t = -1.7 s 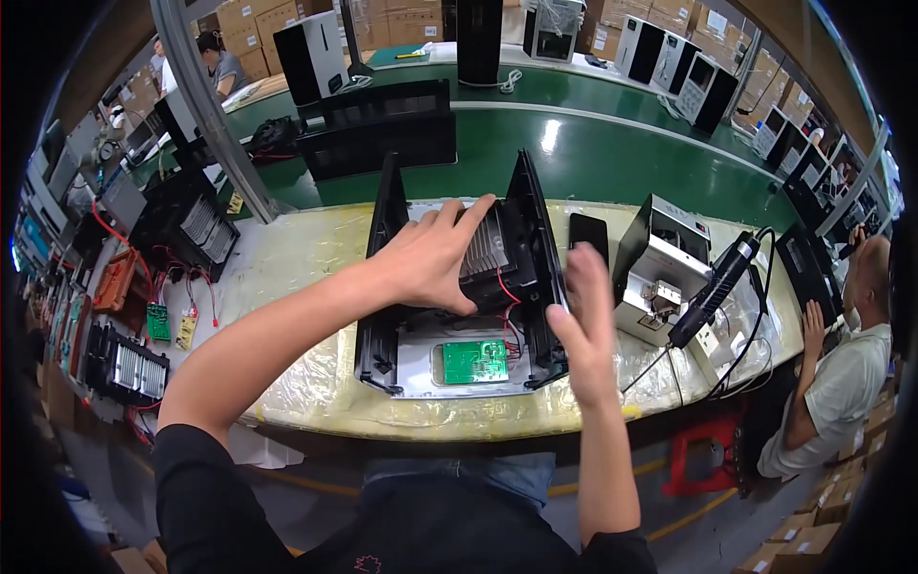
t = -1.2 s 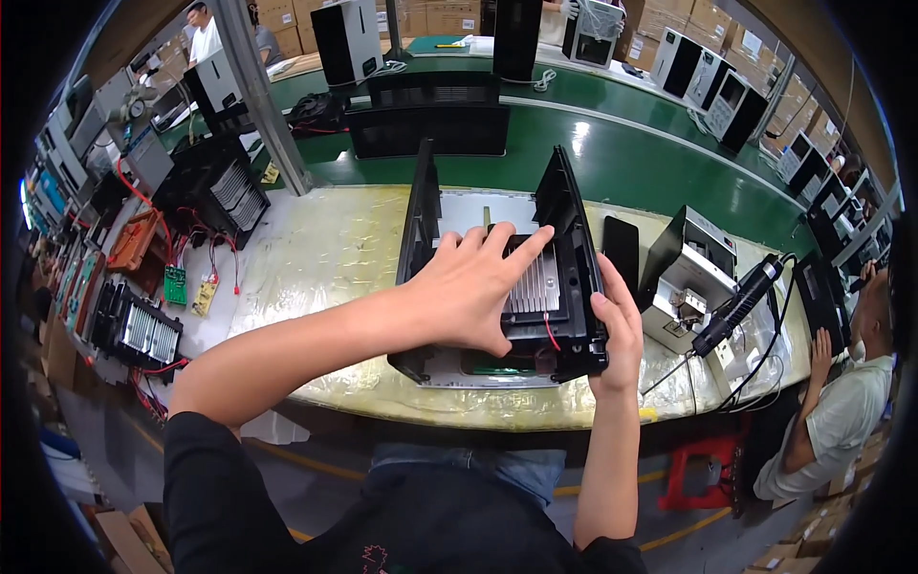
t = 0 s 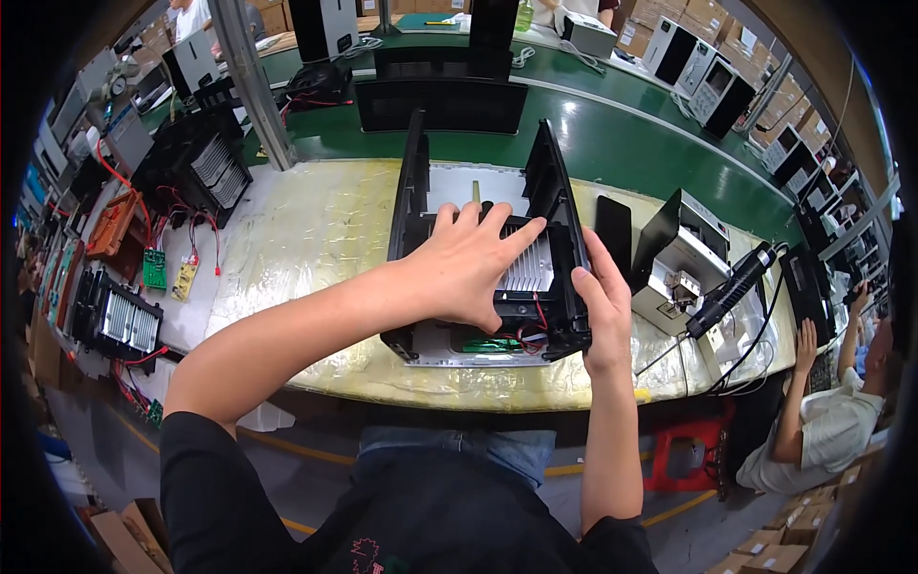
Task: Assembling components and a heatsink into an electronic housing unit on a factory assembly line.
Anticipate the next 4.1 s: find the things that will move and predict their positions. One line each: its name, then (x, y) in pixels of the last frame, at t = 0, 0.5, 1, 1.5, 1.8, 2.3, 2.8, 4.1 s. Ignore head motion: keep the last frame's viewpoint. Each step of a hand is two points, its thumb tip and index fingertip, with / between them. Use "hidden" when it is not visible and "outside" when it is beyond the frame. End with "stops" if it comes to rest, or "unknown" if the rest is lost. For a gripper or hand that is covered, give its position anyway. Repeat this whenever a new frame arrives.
black and white housing shell: (488, 258) (497, 258) (497, 258) (481, 256) (525, 192) (639, 139) stops
black module with silver heatsink: (499, 263) (494, 260) (493, 260) (487, 261) (536, 194) (647, 130) (652, 138) (652, 138)
black and white housing shell: (442, 92) (442, 92) (442, 92) (442, 92) (442, 92) (442, 92) (475, 88) (487, 241)
left hand: (486, 318)/(533, 222) (464, 261)/(473, 215) (473, 251)/(477, 217) (411, 300)/(399, 239) (452, 246)/(451, 165) (630, 152)/(600, 117) (557, 141)/(548, 129) unknown
right hand: (578, 270)/(579, 232) (495, 379)/(488, 341) (524, 368)/(515, 360) (565, 285)/(564, 262) (622, 259)/(607, 218) (701, 157)/(692, 138) (681, 125)/(669, 105) (357, 353)/(321, 352)

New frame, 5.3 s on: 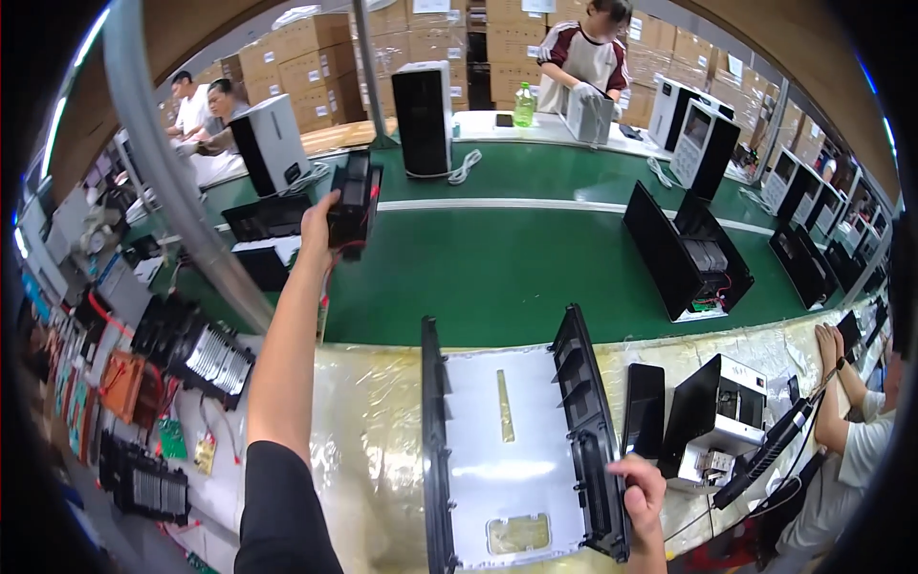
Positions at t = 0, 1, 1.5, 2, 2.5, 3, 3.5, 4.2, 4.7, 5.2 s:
black and white housing shell: (516, 445) (505, 473) stops
black module with silver heatsink: (354, 201) (655, 276) (620, 399) (551, 354) (544, 364) (547, 365) (541, 367) (503, 378) (482, 381) (496, 369)
small green and tan wired circuit board: hidden (530, 427) (505, 462) (503, 524) (504, 547) (501, 557) (503, 557) (478, 573) outside (497, 547)
left hand: (334, 194)/(342, 201) (506, 447)/(474, 414) (525, 495)/(497, 475) (476, 501)/(529, 503) (478, 518)/(542, 535) (481, 527)/(549, 543) (481, 528)/(546, 539) (454, 558)/(538, 530) outside/(530, 553) (481, 526)/(538, 516)
right hand: (629, 493)/(607, 471) (626, 355)/(803, 180) (652, 432)/(666, 317) (584, 401)/(560, 278) (576, 405)/(552, 289) (570, 398)/(559, 295) (567, 406)/(560, 299) (532, 425)/(524, 324) (508, 434)/(504, 325) (540, 409)/(499, 318)

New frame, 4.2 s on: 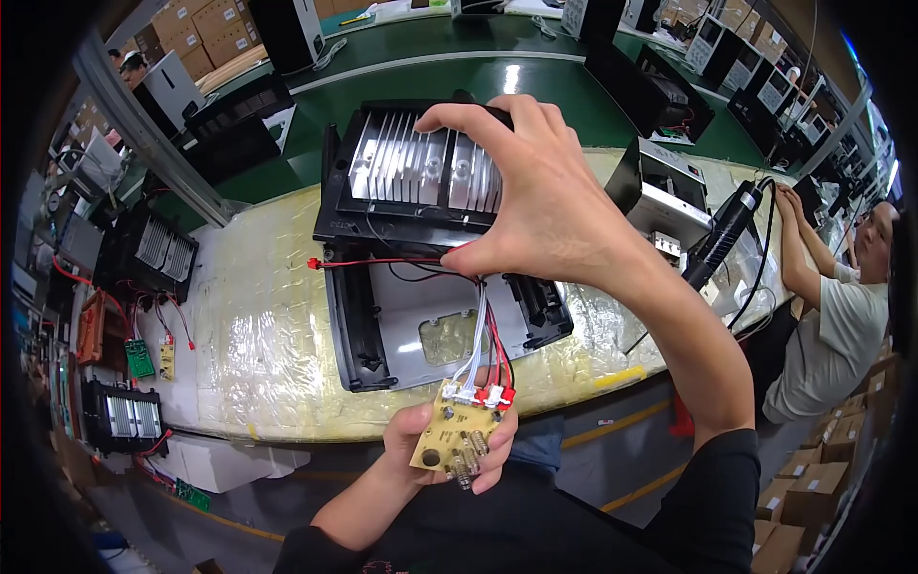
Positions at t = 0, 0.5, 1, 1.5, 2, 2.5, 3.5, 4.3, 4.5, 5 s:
black module with silver heatsink: (423, 175) (397, 174) (420, 179) (437, 213) (414, 220) stops
small green and tan wired circuit board: (456, 436) (441, 449) (472, 403) (493, 422) (470, 408) (495, 428) (489, 431) (454, 440) (446, 441) (453, 431)
left hand: (415, 406)/(502, 368) (406, 435)/(496, 392) (442, 371)/(504, 357) (467, 395)/(526, 378) (424, 373)/(503, 384) (461, 412)/(501, 400) (454, 418)/(494, 400) (415, 397)/(486, 388) (409, 399)/(478, 393) (410, 407)/(473, 403)
right hand: (471, 239)/(439, 124) (443, 245)/(413, 118) (479, 226)/(417, 129) (499, 251)/(420, 156) (464, 279)/(431, 219) (529, 415)/(532, 374) (519, 417)/(526, 376) (511, 411)/(521, 371) (510, 382)/(502, 381) (501, 376)/(500, 391)

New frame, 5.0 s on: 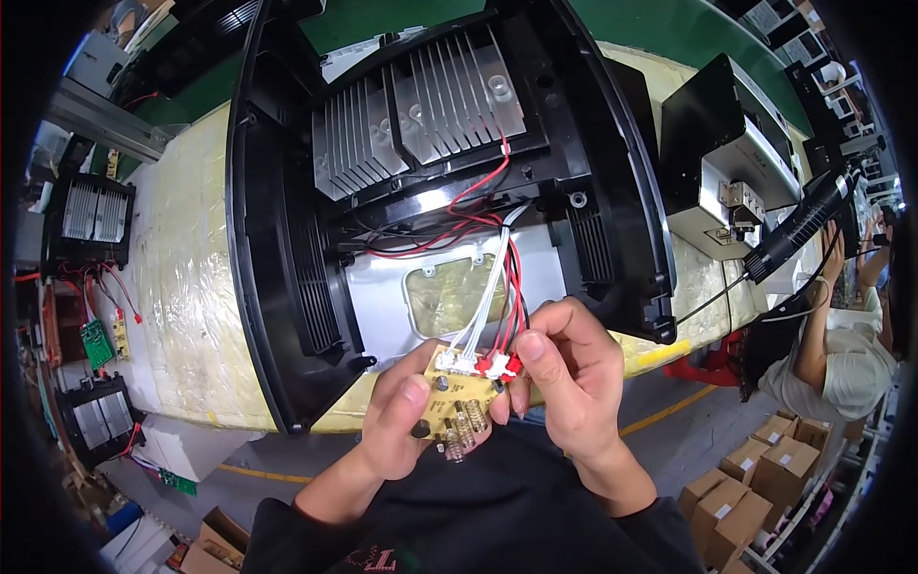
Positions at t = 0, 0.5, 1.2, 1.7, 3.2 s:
black module with silver heatsink: (420, 118) (420, 118) (432, 127) (441, 134) (441, 134)
small green and tan wired circuit board: (460, 400) (460, 406) (507, 341) (499, 333) (479, 301)
left hand: (409, 374)/(482, 358) (413, 384)/(472, 370) (506, 368)/(501, 330) (507, 354)/(500, 305) (475, 340)/(465, 305)
right hand: (524, 335)/(519, 351) (519, 353)/(516, 358) (492, 178)/(388, 73) (478, 183)/(364, 0) (805, 253)/(825, 239)

